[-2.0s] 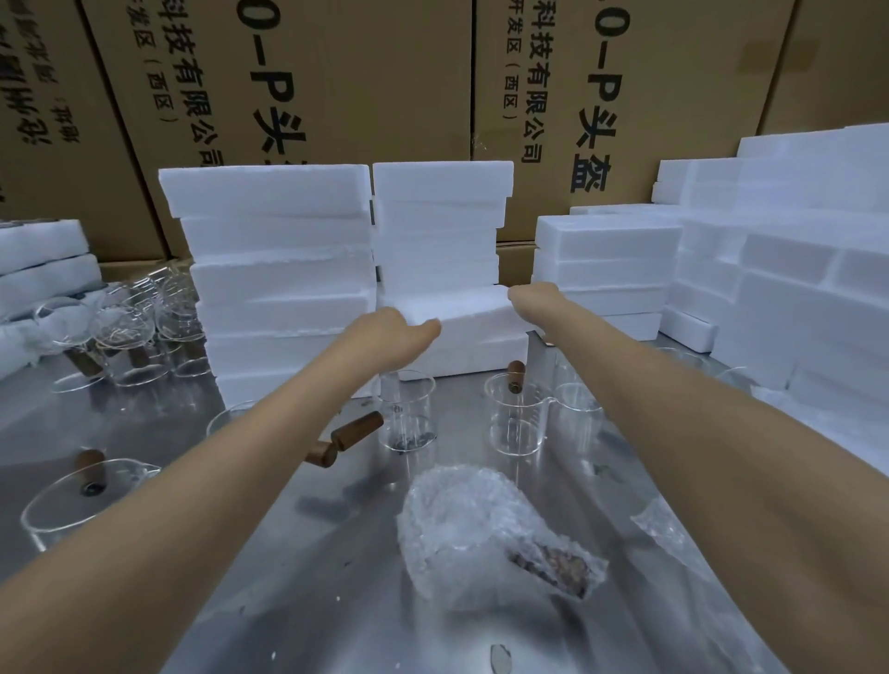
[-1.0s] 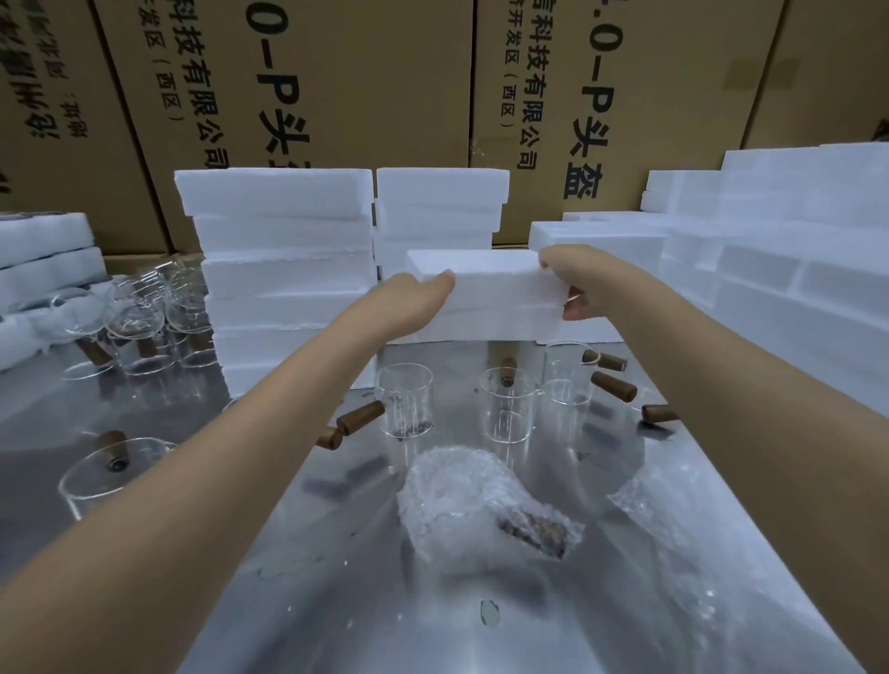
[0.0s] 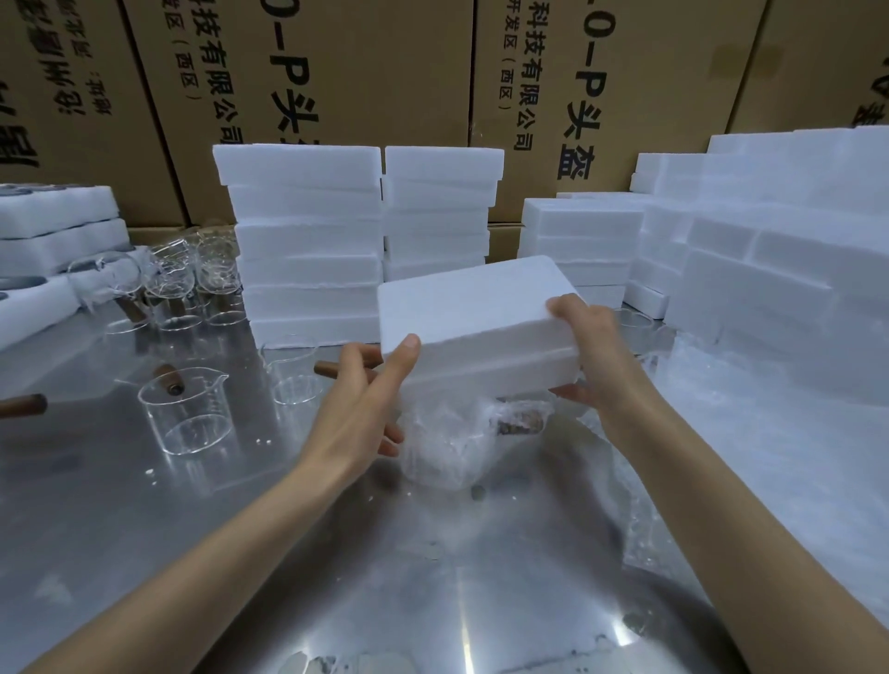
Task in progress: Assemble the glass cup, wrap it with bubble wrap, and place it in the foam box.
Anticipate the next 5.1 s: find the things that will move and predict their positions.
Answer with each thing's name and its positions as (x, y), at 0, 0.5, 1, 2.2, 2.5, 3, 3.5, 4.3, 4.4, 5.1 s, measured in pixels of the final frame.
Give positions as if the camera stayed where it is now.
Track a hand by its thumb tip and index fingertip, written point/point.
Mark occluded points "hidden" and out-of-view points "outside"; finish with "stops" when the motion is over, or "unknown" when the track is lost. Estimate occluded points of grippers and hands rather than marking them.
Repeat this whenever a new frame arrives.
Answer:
white foam box lid: (476, 317) (463, 342) (451, 352) (547, 253) (565, 249) (547, 256) (524, 275) (468, 351) (467, 358) (466, 366)
white foam box base: (486, 378) (473, 403) (465, 417) (464, 409) (464, 409) (464, 409) (464, 409) (471, 428) stops
bubble-wrapped glass cup: (451, 442) (451, 442) (451, 442) (440, 431) (440, 338) (441, 350) (437, 376) hidden hidden hidden
left hand: (416, 331)/(394, 361) (382, 339)/(372, 374) (387, 350)/(349, 362) (469, 427)/(458, 382) (466, 339)/(449, 298) (465, 351)/(459, 312) (455, 375)/(454, 344) (391, 337)/(409, 344) (392, 336)/(406, 346) (394, 343)/(404, 344)
right hand: (551, 301)/(560, 310) (530, 308)/(547, 336) (520, 334)/(517, 348) (598, 309)/(567, 310) (609, 309)/(580, 307) (598, 311)/(568, 312) (586, 311)/(565, 315) (545, 327)/(538, 323) (544, 330)/(539, 328) (537, 343)/(531, 355)

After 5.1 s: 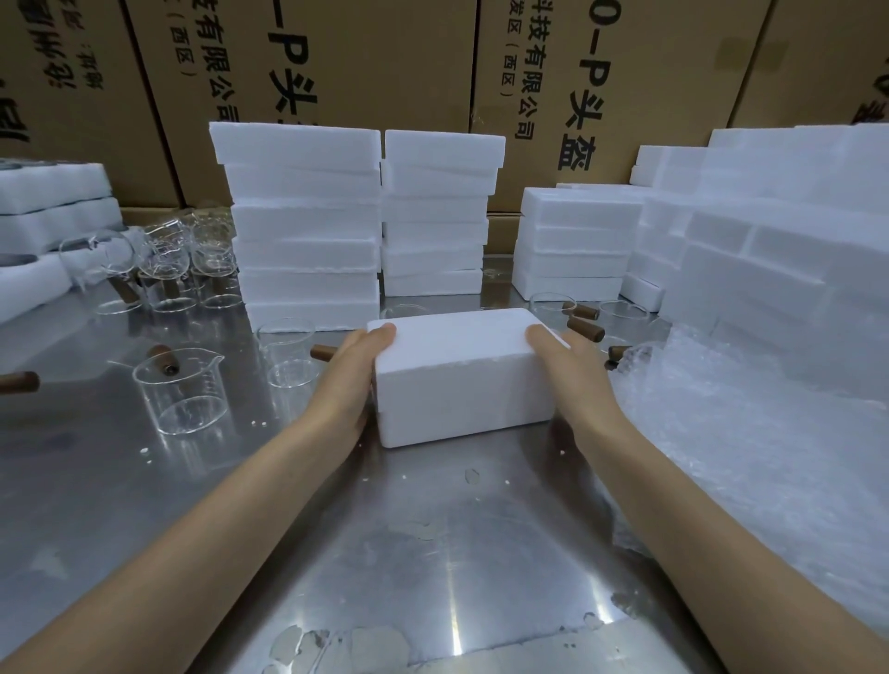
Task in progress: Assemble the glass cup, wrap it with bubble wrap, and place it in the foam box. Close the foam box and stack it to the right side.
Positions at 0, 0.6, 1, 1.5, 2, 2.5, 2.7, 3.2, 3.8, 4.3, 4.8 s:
white foam box lid: (463, 352) (469, 349) (459, 349) (588, 162) (614, 136) (595, 151) stops
white foam box base: (467, 414) (472, 412) (472, 411) (591, 213) (610, 173) (591, 184) stops
glass cup with wooden handle: (498, 328) (498, 328) (498, 328) (498, 328) (498, 328) (498, 328) (498, 328) (498, 328) (498, 328) (502, 335) (453, 358)
left hand: (391, 327)/(401, 329) (430, 330)/(441, 326) (409, 345)/(410, 326) (550, 126)/(542, 163) (590, 129)/(560, 141) (583, 131)/(559, 152) (577, 128)/(556, 150) (568, 146)/(556, 162) (566, 131)/(544, 145) (516, 338)/(478, 285) (487, 392)/(429, 325)
right hand: (533, 331)/(527, 343) (519, 315)/(500, 317) (511, 326)/(503, 309) (643, 144)/(632, 131) (653, 119)/(654, 116) (628, 136)/(636, 140) (625, 132)/(629, 140) (626, 137)/(627, 153) (647, 89)/(661, 91) (506, 294)/(505, 286) (467, 328)/(484, 350)

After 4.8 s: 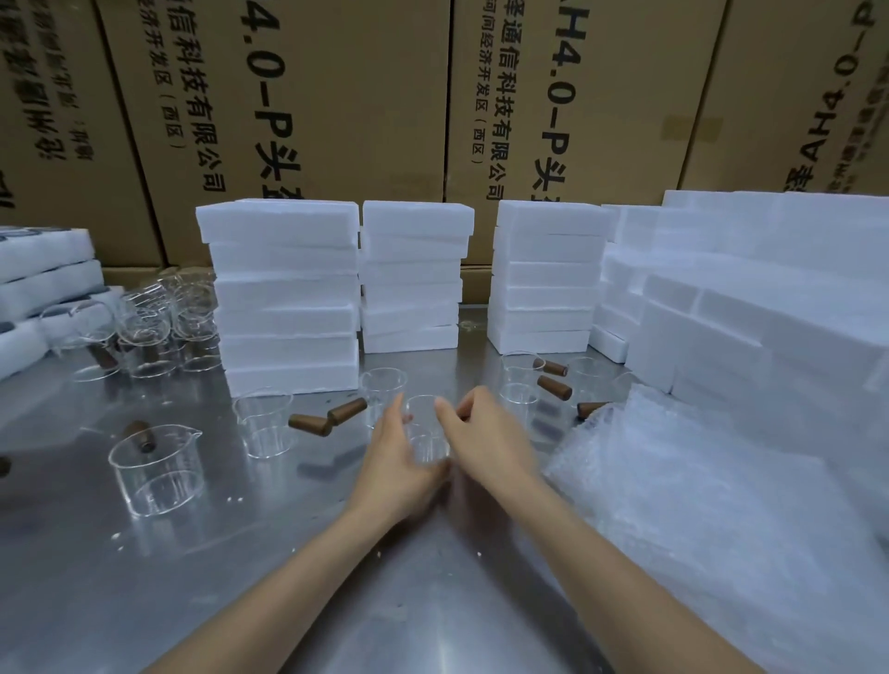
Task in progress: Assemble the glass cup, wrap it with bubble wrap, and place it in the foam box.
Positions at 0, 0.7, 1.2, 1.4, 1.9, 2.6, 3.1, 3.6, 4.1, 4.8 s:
glass cup with wooden handle: (426, 427) (423, 418) (416, 415) (411, 420) (405, 433) (436, 407) (430, 414) (401, 447) (428, 419) (431, 408)
left hand: (460, 457)/(405, 390) (435, 452)/(422, 389) (446, 431)/(421, 372) (450, 428)/(416, 383) (399, 379)/(402, 400) (420, 412)/(417, 359) (457, 438)/(426, 387) (423, 399)/(390, 421) (455, 439)/(420, 368) (470, 446)/(422, 357)
right hand: (439, 396)/(457, 415) (456, 387)/(464, 442) (465, 375)/(459, 430) (463, 377)/(462, 434) (457, 381)/(452, 438) (485, 378)/(470, 436) (482, 375)/(469, 439) (446, 387)/(450, 448) (478, 390)/(466, 446) (456, 420)/(475, 460)

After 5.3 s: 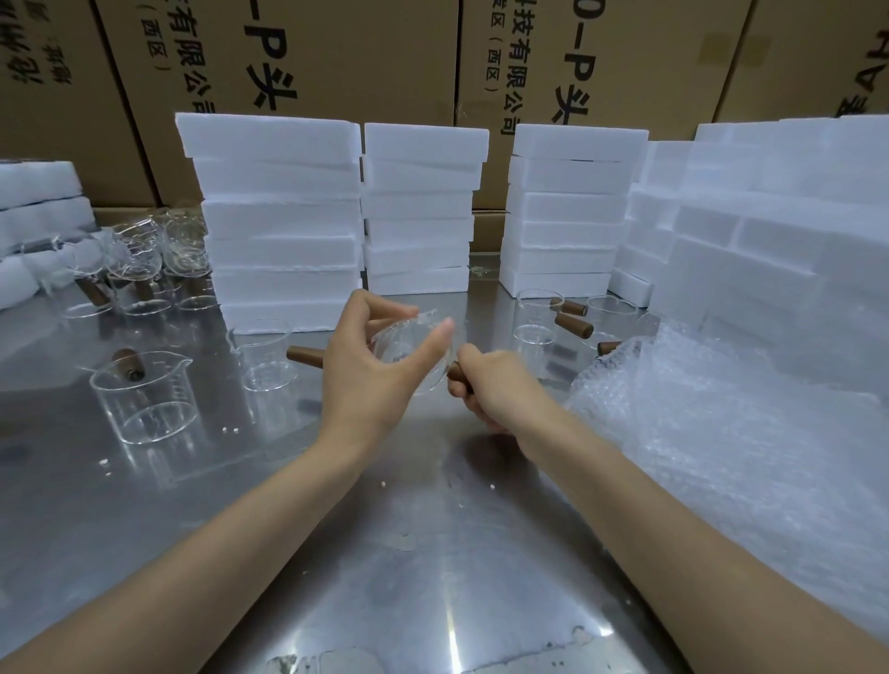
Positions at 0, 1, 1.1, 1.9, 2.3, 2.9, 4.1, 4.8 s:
glass cup with wooden handle: (414, 352) (457, 322) (454, 324) (421, 344) (400, 346) (406, 335) (413, 326) (419, 323)
left hand: (453, 325)/(414, 320) (475, 345)/(442, 276) (479, 349)/(439, 283) (452, 321)/(431, 319) (417, 320)/(420, 334) (425, 325)/(431, 318) (438, 367)/(405, 282) (425, 354)/(404, 277)
right hand: (459, 356)/(464, 391) (462, 362)/(482, 384) (461, 362)/(481, 386) (473, 309)/(471, 377) (435, 338)/(439, 344) (449, 345)/(468, 362) (464, 305)/(452, 322) (418, 334)/(432, 328)

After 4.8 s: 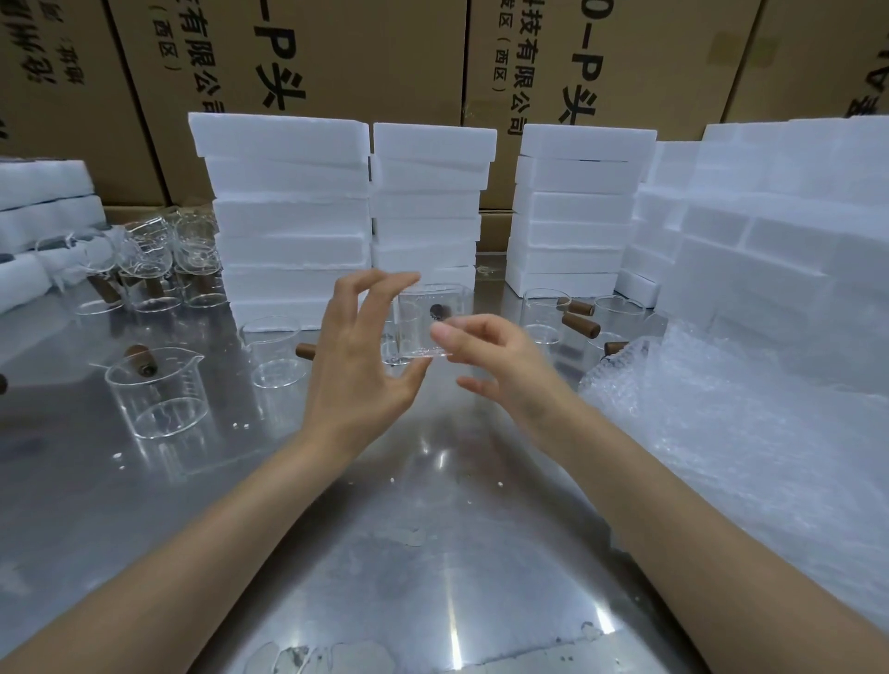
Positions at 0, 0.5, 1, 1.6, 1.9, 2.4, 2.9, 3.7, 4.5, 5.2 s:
glass cup with wooden handle: (428, 321) (427, 311) (441, 320) (427, 316) (427, 327) (419, 314) (430, 317) (425, 328) (439, 378) (443, 382)
left hand: (434, 352)/(414, 276) (444, 343)/(408, 272) (459, 349)/(419, 255) (445, 344)/(415, 273) (449, 348)/(424, 269) (443, 342)/(403, 271) (467, 360)/(412, 256) (439, 341)/(426, 312) (462, 372)/(424, 314) (427, 346)/(422, 310)
right hand: (428, 332)/(440, 326) (454, 308)/(426, 314) (431, 325)/(447, 320) (434, 322)/(433, 308) (420, 336)/(447, 322) (440, 316)/(428, 324) (428, 336)/(438, 330) (449, 316)/(447, 314) (499, 328)/(507, 331) (693, 384)/(698, 372)

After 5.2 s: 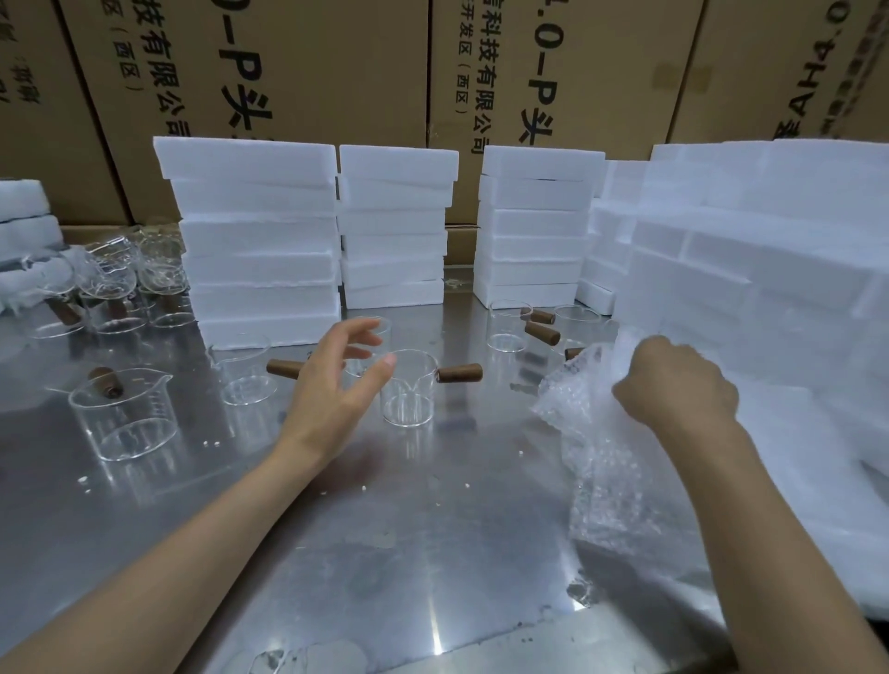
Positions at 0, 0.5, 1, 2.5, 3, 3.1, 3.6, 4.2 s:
glass cup with wooden handle: (408, 389) (408, 389) (408, 389) (408, 389) (408, 389) (408, 389) (404, 393) (401, 346)
bubble wrap sheet: (660, 438) (668, 428) (469, 318) (450, 309) (422, 317) (413, 315) (410, 345) (418, 315)
left hand: (394, 357)/(389, 324) (391, 351)/(385, 323) (424, 345)/(430, 333) (437, 342)/(403, 297) (366, 322)/(373, 328) (351, 315)/(363, 322) (341, 339)/(323, 334) (323, 311)/(341, 271)
right hand: (640, 384)/(645, 373) (670, 329)/(661, 325) (516, 198)/(525, 219) (422, 311)/(448, 347) (467, 285)/(426, 344) (485, 281)/(436, 331) (443, 359)/(437, 372) (450, 328)/(449, 348)

